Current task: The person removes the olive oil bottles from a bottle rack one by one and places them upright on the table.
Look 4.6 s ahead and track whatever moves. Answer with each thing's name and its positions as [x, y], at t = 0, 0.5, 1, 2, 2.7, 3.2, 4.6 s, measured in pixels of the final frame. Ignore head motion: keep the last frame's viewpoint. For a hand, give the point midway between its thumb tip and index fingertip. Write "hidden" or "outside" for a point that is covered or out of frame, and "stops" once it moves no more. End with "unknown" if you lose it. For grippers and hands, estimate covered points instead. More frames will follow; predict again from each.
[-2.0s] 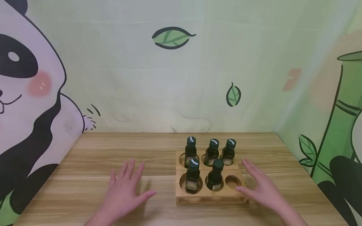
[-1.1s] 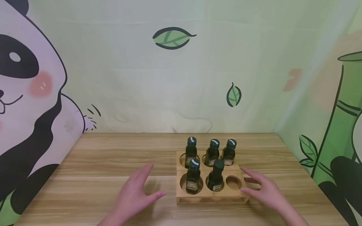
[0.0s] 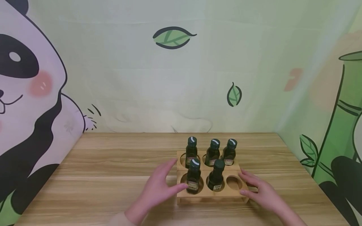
small dark olive oil bottle: [193, 176] [193, 176] [193, 176] [194, 176] [192, 175] [186, 169] [149, 156]
left hand: [180, 166] [189, 164] [193, 161] [195, 161] [193, 160] [185, 153] [151, 142]

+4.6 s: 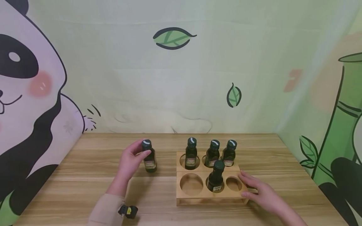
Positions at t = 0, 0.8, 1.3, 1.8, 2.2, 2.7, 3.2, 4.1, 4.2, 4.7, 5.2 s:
left hand: [150, 143] [150, 144] [150, 144] [147, 144] [143, 146] [144, 148] [164, 156] [197, 164] [199, 165] [208, 163] [214, 162]

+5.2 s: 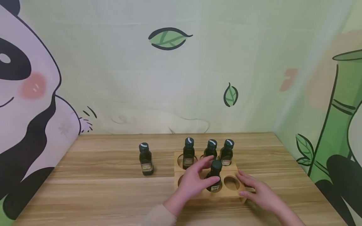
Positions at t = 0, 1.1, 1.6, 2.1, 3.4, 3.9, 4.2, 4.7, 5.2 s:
small dark olive oil bottle with plain cap: [214, 176] [214, 176] [214, 174] [210, 169] [166, 165] [153, 164] [145, 165] [135, 166] [130, 165]
left hand: [212, 162] [213, 162] [212, 159] [207, 154] [165, 151] [151, 150] [145, 151] [136, 150] [131, 150]

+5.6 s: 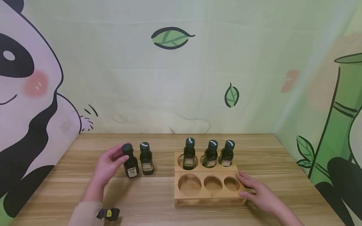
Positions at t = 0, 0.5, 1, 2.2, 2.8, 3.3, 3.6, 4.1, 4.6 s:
left hand: [131, 147] [133, 145] [133, 146] [128, 145] [123, 149] [125, 153] [132, 156] [146, 158] [161, 159]

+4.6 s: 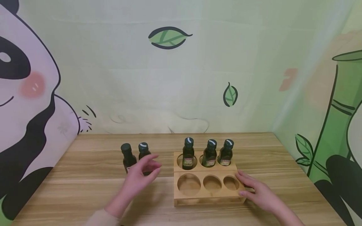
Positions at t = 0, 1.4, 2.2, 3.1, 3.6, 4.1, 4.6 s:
small dark olive oil bottle: [188, 153] [188, 153] [188, 153] [188, 153] [187, 148] [184, 148] [181, 150]
left hand: [160, 159] [182, 142] [188, 140] [187, 139] [185, 135] [182, 133] [179, 135]

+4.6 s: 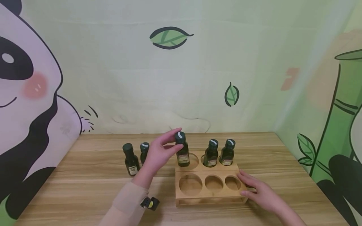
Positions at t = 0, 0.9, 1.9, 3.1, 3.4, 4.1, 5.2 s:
small dark olive oil bottle: [182, 149] [163, 157] [143, 170] [117, 169] [114, 166] [114, 163] [114, 162]
left hand: [180, 135] [162, 142] [144, 154] [119, 153] [116, 151] [116, 148] [116, 147]

